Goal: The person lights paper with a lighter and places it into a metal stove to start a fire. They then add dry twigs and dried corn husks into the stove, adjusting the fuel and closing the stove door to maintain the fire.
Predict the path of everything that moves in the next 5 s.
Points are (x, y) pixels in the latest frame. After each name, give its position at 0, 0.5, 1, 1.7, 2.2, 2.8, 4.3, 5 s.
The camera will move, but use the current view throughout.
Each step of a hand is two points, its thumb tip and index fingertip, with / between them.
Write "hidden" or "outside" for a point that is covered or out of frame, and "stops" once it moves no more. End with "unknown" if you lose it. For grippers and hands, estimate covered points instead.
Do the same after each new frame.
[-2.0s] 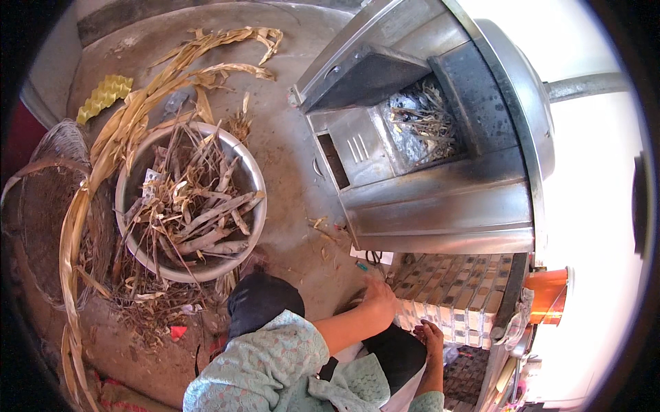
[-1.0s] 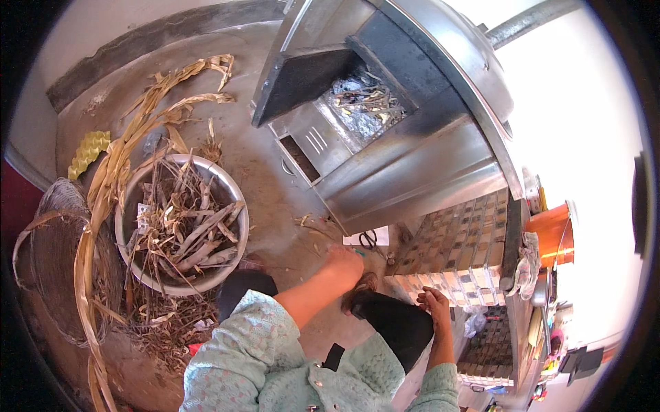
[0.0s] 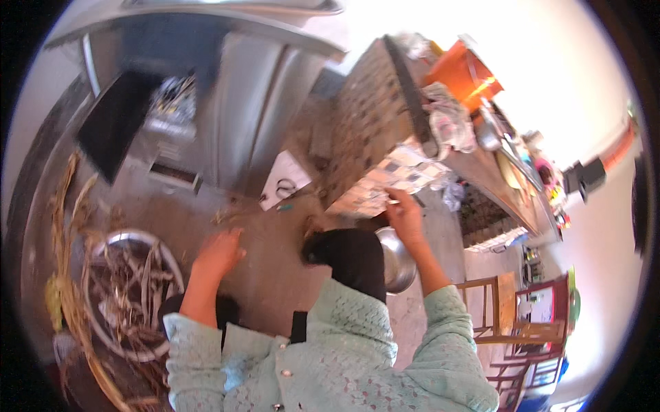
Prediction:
small teal lighter: (286, 207) (286, 207) (286, 207) hidden hidden hidden (188, 410) (203, 402)
long dried corn stalk with leaves: (68, 283) (68, 283) (68, 283) (68, 283) (68, 283) (68, 283) outside (140, 398)
left hand: (243, 253)/(238, 232) (237, 256)/(231, 229) (253, 269)/(249, 247) (243, 258)/(234, 244) (249, 255)/(240, 244) (192, 241)/(185, 233) outside unknown
right hand: (387, 204)/(387, 189) (337, 194)/(337, 188) (309, 207)/(305, 194) (306, 220)/(304, 207) (296, 254)/(294, 248) (258, 231)/(257, 225) (191, 409)/outside (202, 397)/(192, 400)

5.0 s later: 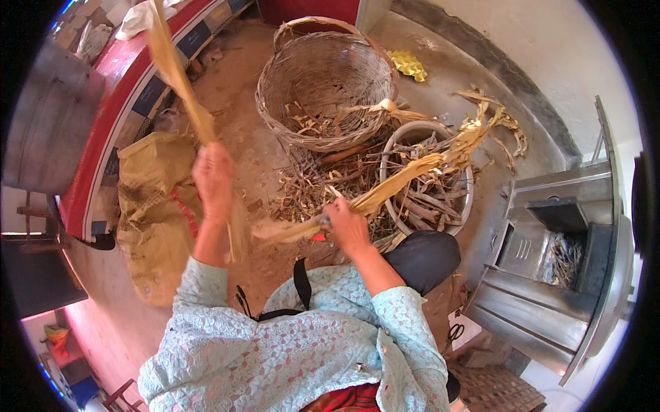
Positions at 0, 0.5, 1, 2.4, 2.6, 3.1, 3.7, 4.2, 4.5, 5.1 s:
small teal lighter: (324, 220) (342, 205) (334, 213) hidden hidden (361, 182) (337, 183) (317, 185) (335, 184) (403, 181)
long dried corn stalk with leaves: (397, 182) (394, 190) (391, 188) (366, 168) (367, 161) (395, 147) (372, 143) (358, 153) (370, 164) (378, 163)
bunch of dried corn leaves: (196, 113) (189, 131) (286, 181) (358, 126) (359, 127) (372, 123) (341, 112) (336, 111) (256, 62) (343, 202)
left hand: (211, 144)/(223, 156) (200, 188)/(194, 192) (278, 230)/(267, 244) (350, 179)/(324, 169) (356, 179)/(336, 166) (352, 168)/(347, 162) (335, 162)/(344, 147) (334, 147)/(335, 153) (267, 104)/(266, 105) (280, 200)/(286, 191)
right hand: (330, 223)/(329, 210) (348, 207)/(343, 199) (340, 216)/(331, 205) (311, 230)/(297, 220) (314, 236)/(303, 229) (374, 195)/(381, 174) (342, 190)/(347, 166) (335, 192)/(328, 176) (340, 190)/(343, 173) (394, 179)/(389, 178)

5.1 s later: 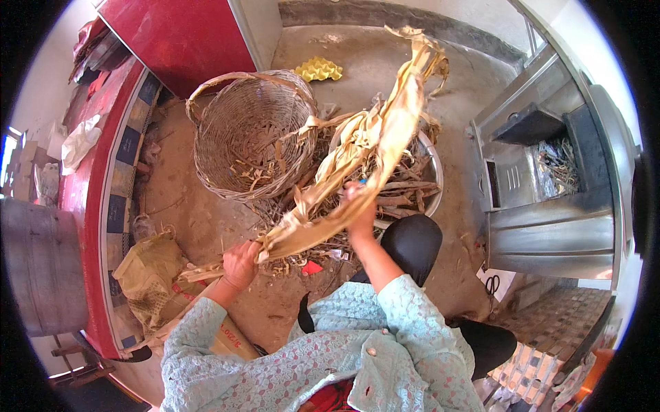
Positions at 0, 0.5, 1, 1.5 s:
small teal lighter: (361, 183) (360, 198) hidden hidden
long dried corn stalk with leaves: (340, 173) (347, 176) (358, 178) (357, 157)
bunch of dried corn leaves: (315, 231) (354, 271) (276, 154) (323, 123)
left hand: (259, 256)/(259, 246) (270, 280)/(271, 276) (291, 220)/(286, 198) (331, 189)/(330, 174)
right hand: (347, 189)/(344, 189) (364, 185)/(354, 179) (356, 189)/(338, 192) (352, 190)/(337, 189)

